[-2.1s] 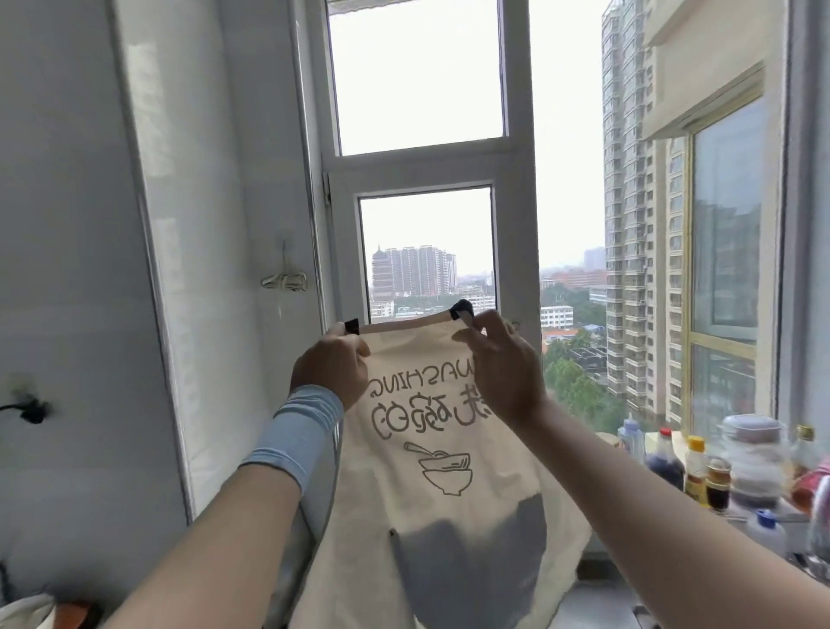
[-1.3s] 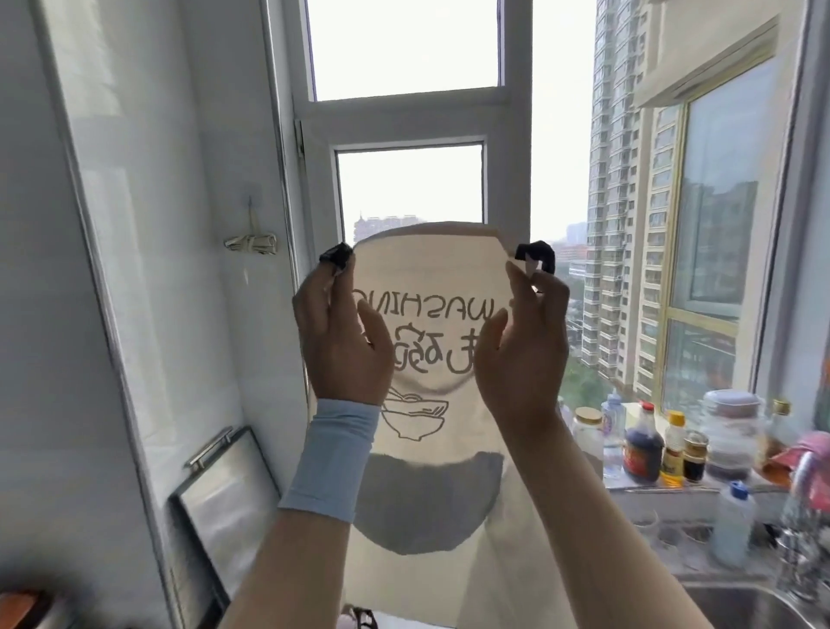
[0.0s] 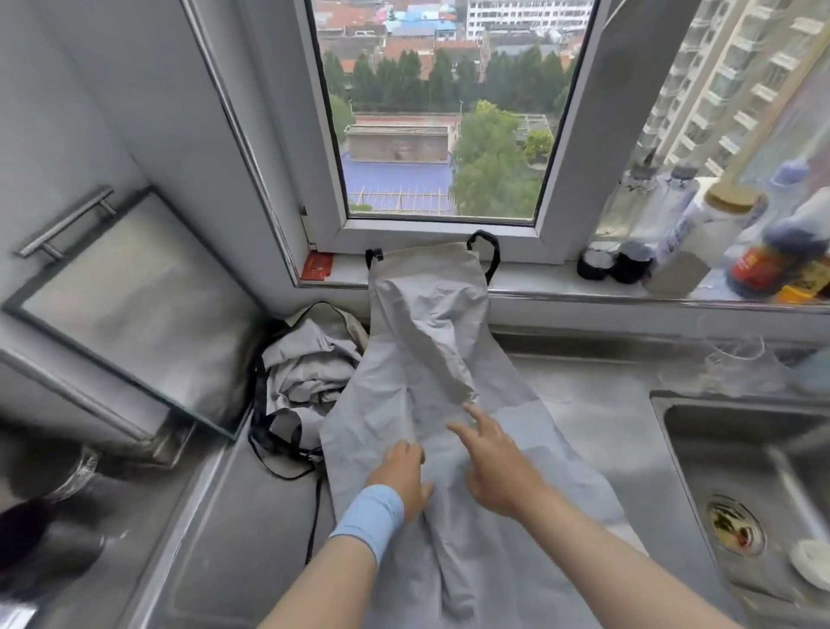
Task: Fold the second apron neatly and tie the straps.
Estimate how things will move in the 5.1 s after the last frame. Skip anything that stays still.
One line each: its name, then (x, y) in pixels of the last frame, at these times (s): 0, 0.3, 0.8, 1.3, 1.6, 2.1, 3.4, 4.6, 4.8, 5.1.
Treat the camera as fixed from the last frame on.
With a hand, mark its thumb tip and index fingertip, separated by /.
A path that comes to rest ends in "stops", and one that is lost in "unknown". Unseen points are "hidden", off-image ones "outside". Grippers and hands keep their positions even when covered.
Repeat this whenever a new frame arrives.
beige printed apron with black straps: (447, 447) (458, 474) (474, 500) (472, 493) (494, 470) (499, 442) (501, 512) (484, 493) (476, 499) (479, 498)
left hand: (431, 482)/(421, 462) (429, 532)/(416, 498) outside/(402, 534) (427, 504)/(424, 487) (459, 371)/(459, 357) (471, 346)/(487, 297) (427, 470)/(434, 495) (451, 417)/(440, 385) (423, 428)/(415, 408) (426, 419)/(412, 390)
right hand: (476, 469)/(452, 427) (490, 525)/(493, 470) (476, 607)/(463, 534) (491, 486)/(480, 466) (515, 349)/(524, 332) (504, 343)/(500, 338) (544, 437)/(524, 447) (506, 412)/(504, 381) (498, 421)/(501, 396) (471, 422)/(476, 388)

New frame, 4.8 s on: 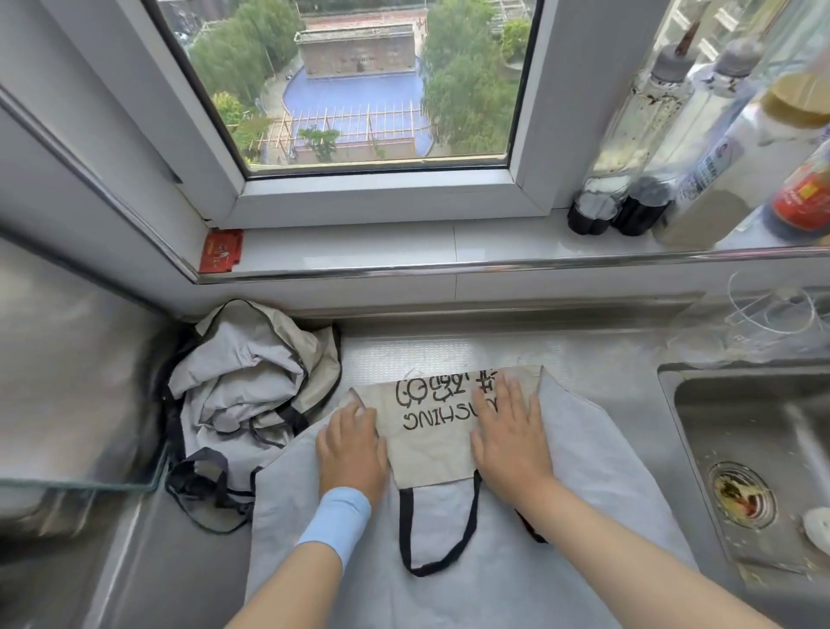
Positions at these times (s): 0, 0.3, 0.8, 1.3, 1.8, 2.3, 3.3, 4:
beige printed apron with black straps: (454, 532) (457, 531) (477, 537) (465, 566) (441, 603) outside (524, 553) (490, 506)
left hand: (385, 448)/(374, 422) (388, 438)/(368, 400) (284, 546)/(271, 506) (257, 599)/(254, 581) outside outside/(501, 600) (428, 520)/(435, 480) (375, 373)/(391, 361)
right hand: (476, 432)/(479, 395) (443, 435)/(447, 390) (380, 551)/(396, 499) (385, 627)/(380, 578) outside/(370, 626) (479, 584)/(486, 595) (504, 489)/(476, 448) (457, 355)/(452, 361)

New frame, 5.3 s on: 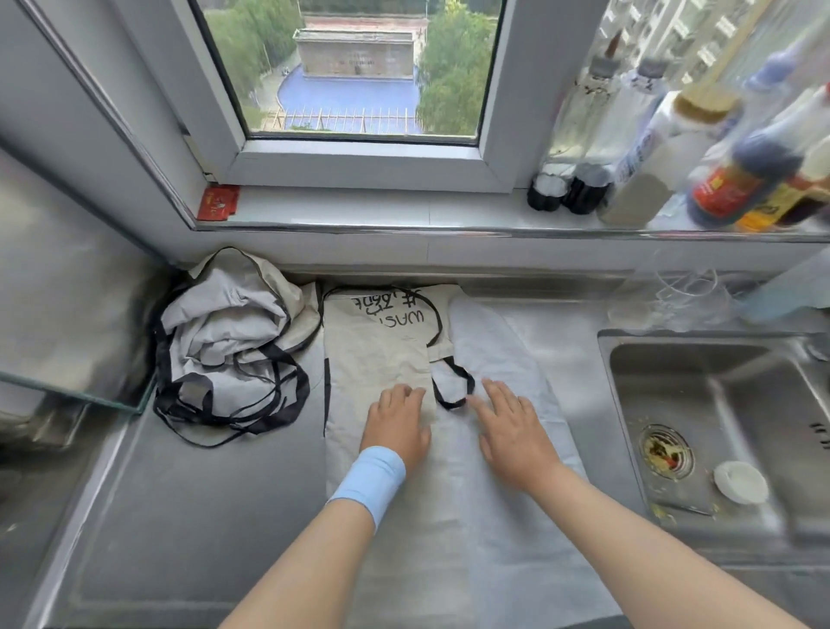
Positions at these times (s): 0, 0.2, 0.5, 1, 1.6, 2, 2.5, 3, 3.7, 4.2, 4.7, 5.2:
beige printed apron with black straps: (454, 447) (451, 451) (453, 459) (453, 465) (373, 503) (358, 489) (381, 473) (362, 479) (377, 458) (394, 424) (384, 408) (381, 404)
left hand: (425, 423)/(421, 386) (485, 477)/(484, 448) (502, 535)/(494, 489) (519, 540)/(501, 483) (374, 526)/(355, 503) (292, 566)/(297, 544) (385, 477)/(390, 473) (357, 428)/(359, 432) (356, 372)/(361, 350) (428, 329)/(424, 306) (427, 303)/(428, 293) (436, 284)/(427, 288)
right hand: (489, 452)/(476, 410) (542, 479)/(530, 434) (570, 507)/(582, 457) (567, 513)/(571, 516) (361, 551)/(351, 547) (388, 576)/(382, 550) (437, 462)/(446, 449) (346, 453)/(341, 452) (431, 361)/(424, 348) (458, 311)/(451, 300) (423, 282)/(434, 293) (434, 312)/(421, 310)

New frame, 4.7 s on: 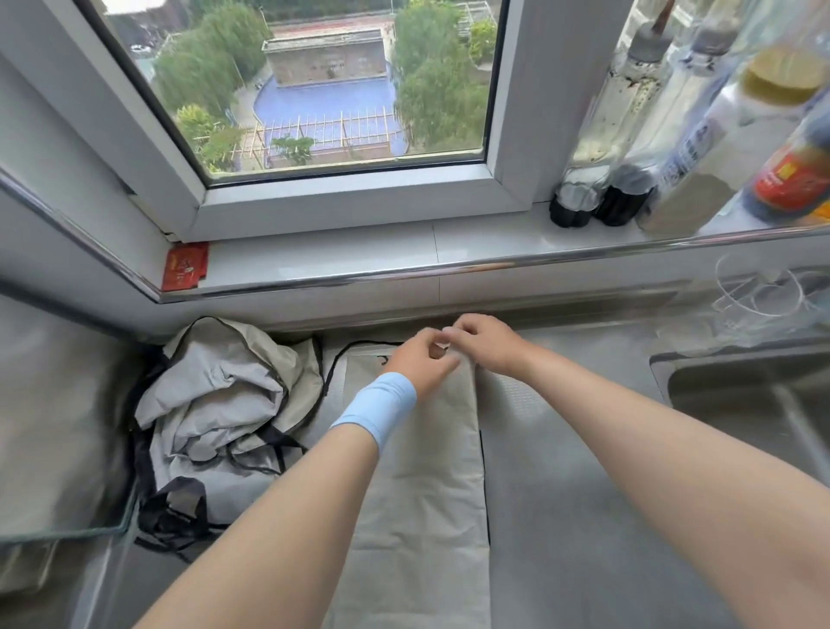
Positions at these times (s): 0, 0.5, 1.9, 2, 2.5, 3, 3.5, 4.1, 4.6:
beige printed apron with black straps: (415, 499) (411, 498) (437, 493) (433, 490) (439, 551) (447, 600) outside outside (455, 578)
left hand: (450, 359)/(450, 344) (459, 338)/(448, 343) (418, 491)/(393, 437) (424, 486)/(390, 440) outside/(376, 562) outside outside (376, 561)/(376, 533) (450, 621)/(434, 547)
right hand: (442, 332)/(457, 344) (460, 371)/(445, 369) (452, 391)/(458, 349) (437, 448)/(439, 404) (450, 529)/(446, 479) outside outside (512, 551)/(527, 587) (488, 574)/(475, 515)

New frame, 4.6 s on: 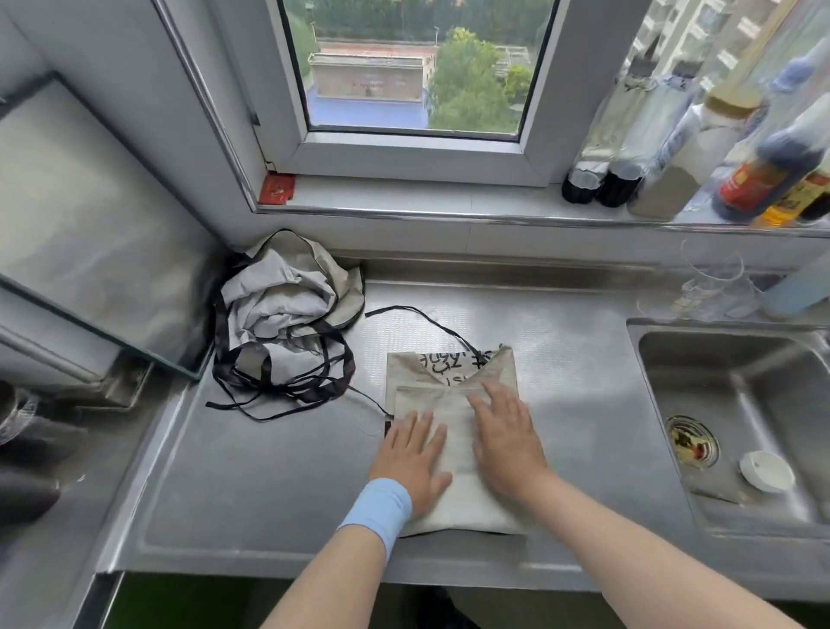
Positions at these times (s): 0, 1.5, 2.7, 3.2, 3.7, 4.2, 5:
beige printed apron with black straps: (454, 441) (457, 470) (459, 389) (448, 392) (439, 398) (435, 392) (439, 407)
left hand: (447, 467)/(440, 418) (431, 575)/(432, 504) (446, 395)/(443, 361) (447, 401)/(443, 362) (423, 399)/(417, 367) (428, 429)/(429, 401) (407, 426)/(400, 431)
right hand: (479, 443)/(475, 398) (511, 558)/(497, 533) (488, 347)/(501, 350) (477, 356)/(477, 329) (468, 363)/(460, 341) (454, 381)/(434, 365) (487, 415)/(482, 413)

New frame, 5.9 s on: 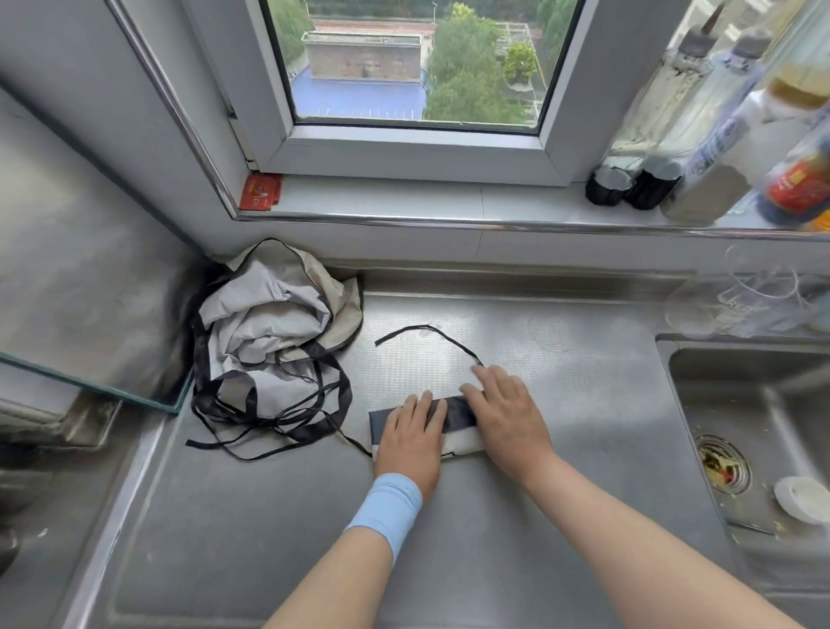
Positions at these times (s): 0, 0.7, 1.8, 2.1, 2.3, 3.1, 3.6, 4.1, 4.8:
beige printed apron with black straps: (447, 427) (441, 432) (462, 473) (459, 471) (462, 470) (458, 459) (459, 454) (453, 442) (458, 429)
left hand: (435, 447)/(434, 432) (417, 457)/(408, 417) (433, 527)/(430, 509) (414, 504)/(413, 486) (432, 518)/(439, 523) (422, 504)/(417, 484) (398, 501)/(424, 485) (412, 455)/(409, 452) (429, 457)/(444, 421)
right hand: (481, 406)/(471, 389) (474, 433)/(482, 402) (491, 520)/(502, 506) (503, 500)/(499, 477) (510, 522)/(495, 509) (502, 484)/(501, 480) (514, 477)/(497, 476) (502, 447)/(503, 445) (496, 438)/(481, 426)

